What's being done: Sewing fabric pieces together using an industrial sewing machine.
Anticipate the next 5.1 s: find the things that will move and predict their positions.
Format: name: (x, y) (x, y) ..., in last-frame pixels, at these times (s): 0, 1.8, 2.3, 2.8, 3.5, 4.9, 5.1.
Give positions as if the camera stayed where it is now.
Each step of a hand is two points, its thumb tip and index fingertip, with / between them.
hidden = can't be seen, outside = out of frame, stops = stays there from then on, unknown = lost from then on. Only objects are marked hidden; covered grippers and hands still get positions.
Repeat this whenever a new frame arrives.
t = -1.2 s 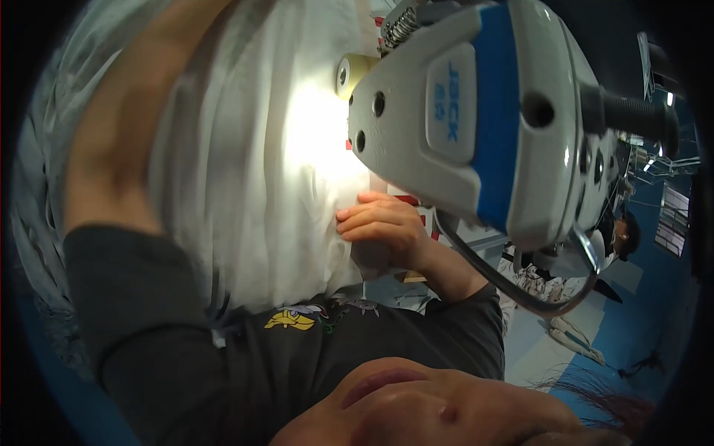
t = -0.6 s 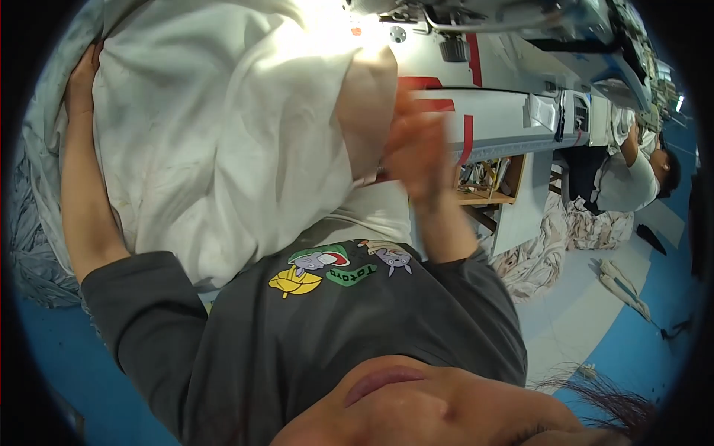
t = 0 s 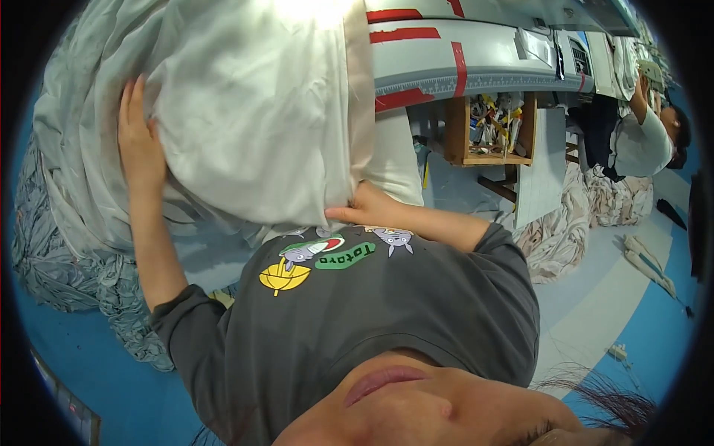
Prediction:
large white and beige fabric: (240, 117) (125, 225) (153, 157) (231, 151) (219, 147) (249, 125) (247, 125)
left hand: (155, 119)/(146, 84) (106, 282)/(95, 273) (168, 219)/(161, 205) (227, 177)/(211, 129) (314, 192)/(295, 155) (368, 200)/(356, 198) (365, 203)/(358, 204)
right hand: (328, 219)/(322, 203) (108, 161)/(78, 219) unknown

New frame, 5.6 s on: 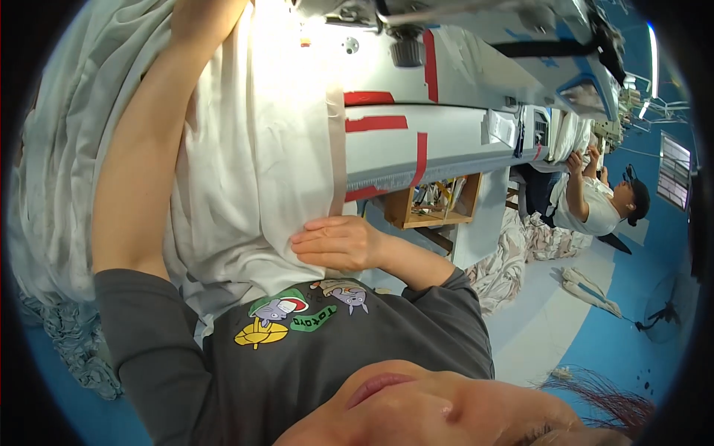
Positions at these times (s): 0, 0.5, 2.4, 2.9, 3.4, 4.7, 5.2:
large white and beige fabric: (240, 156) (232, 113) (196, 183) (148, 200) (193, 227) (229, 142) (226, 113)
left hand: outside outside (139, 155)/(128, 89) (233, 271)/(210, 242) (121, 220)/(128, 208) outside outside
right hand: (316, 253)/(308, 252) (319, 235)/(306, 234) (276, 270)/(236, 234) (266, 307)/(268, 312) (310, 313)/(301, 305) (325, 246)/(315, 246) (323, 198)/(314, 194)

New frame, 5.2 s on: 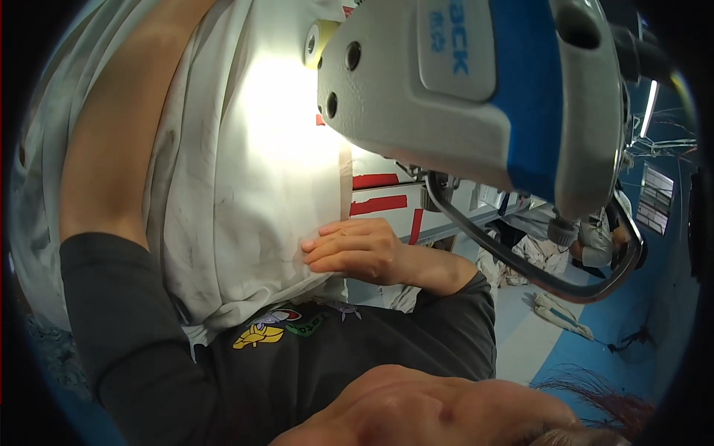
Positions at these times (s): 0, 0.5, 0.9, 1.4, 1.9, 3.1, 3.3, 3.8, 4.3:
large white and beige fabric: (234, 178) (243, 124) (183, 171) (164, 195) (202, 270) (168, 273) (171, 278) (182, 285) (187, 251)
left hand: outside outside (132, 148)/(98, 92) unknown
right hand: (327, 270)/(318, 265) (331, 184)/(324, 183) (325, 193)/(325, 189) (277, 243)/(259, 216) (309, 408)/(248, 373) (274, 361)/(263, 351) (276, 358)/(267, 348) (289, 349)/(283, 342) (309, 347)/(304, 337)

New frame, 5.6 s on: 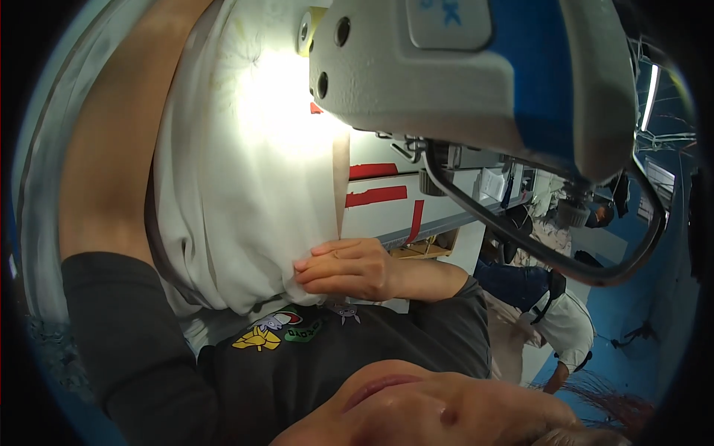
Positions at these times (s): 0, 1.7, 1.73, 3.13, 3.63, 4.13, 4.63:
large white and beige fabric: (240, 178) (177, 267) (182, 289) (188, 275) (203, 281) (192, 266) (211, 262)
left hand: outside (237, 319)/(228, 279) (256, 325)/(254, 285) (310, 312)/(295, 316) (304, 316)/(299, 313) (310, 331)/(300, 332) (326, 327)/(319, 321)
right hand: (323, 288)/(312, 284) (283, 335)/(263, 322) (284, 337)/(265, 329) (291, 340)/(293, 337) (303, 288)/(289, 272) (294, 336)/(289, 330) (319, 314)/(306, 313)

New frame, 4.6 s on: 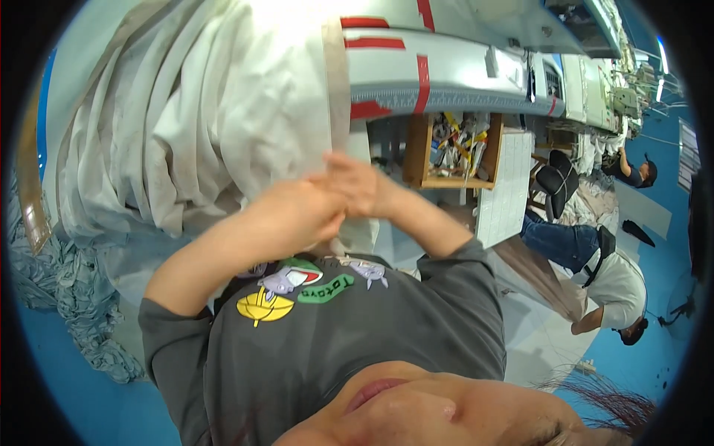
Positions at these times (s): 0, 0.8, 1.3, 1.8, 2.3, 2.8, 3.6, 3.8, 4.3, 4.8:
large white and beige fabric: (212, 128) (242, 57) (234, 31) (240, 44) (184, 93) (178, 103) (189, 89) (190, 88) (191, 92) (198, 74)
left hand: (333, 207)/(326, 202) outside unknown
right hand: (330, 203)/(313, 195) (324, 173)/(313, 172) (323, 128)/(311, 128) (309, 88)/(298, 78) (292, 136)/(273, 115) (298, 165)/(291, 159) (319, 122)/(305, 101) (321, 129)/(308, 121) (326, 134)/(319, 132) (329, 131)/(326, 127)

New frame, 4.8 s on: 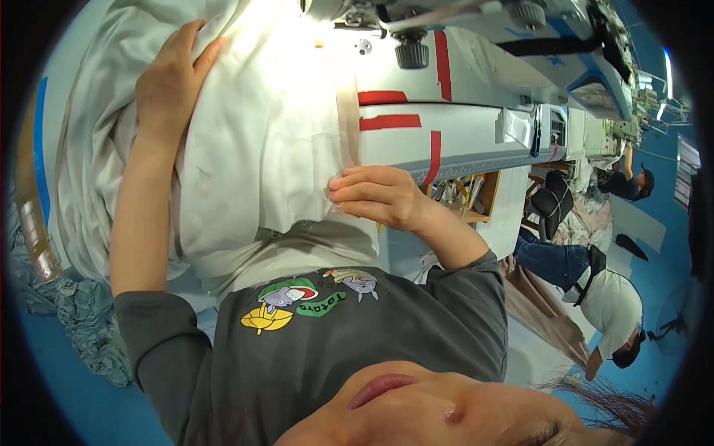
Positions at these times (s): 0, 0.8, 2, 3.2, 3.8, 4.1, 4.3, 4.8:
large white and beige fabric: (218, 145) (217, 91) (182, 67) (303, 179) (222, 195) (234, 158) (234, 158) (241, 161)
left hand: (219, 40)/(198, 20) (256, 24)/outside (282, 73)/(302, 58) (115, 169)/(102, 130) (302, 174)/(325, 115) (292, 174)/(319, 121) (350, 178)/(390, 111) (295, 81)/(314, 70)
right hand: (349, 207)/(346, 203) (360, 133)/(358, 129) (355, 72)/(357, 56) (304, 290)/(270, 267) (387, 152)/(389, 140) (469, 56)/(478, 47) (396, 144)/(395, 137) (413, 64)/(414, 57)

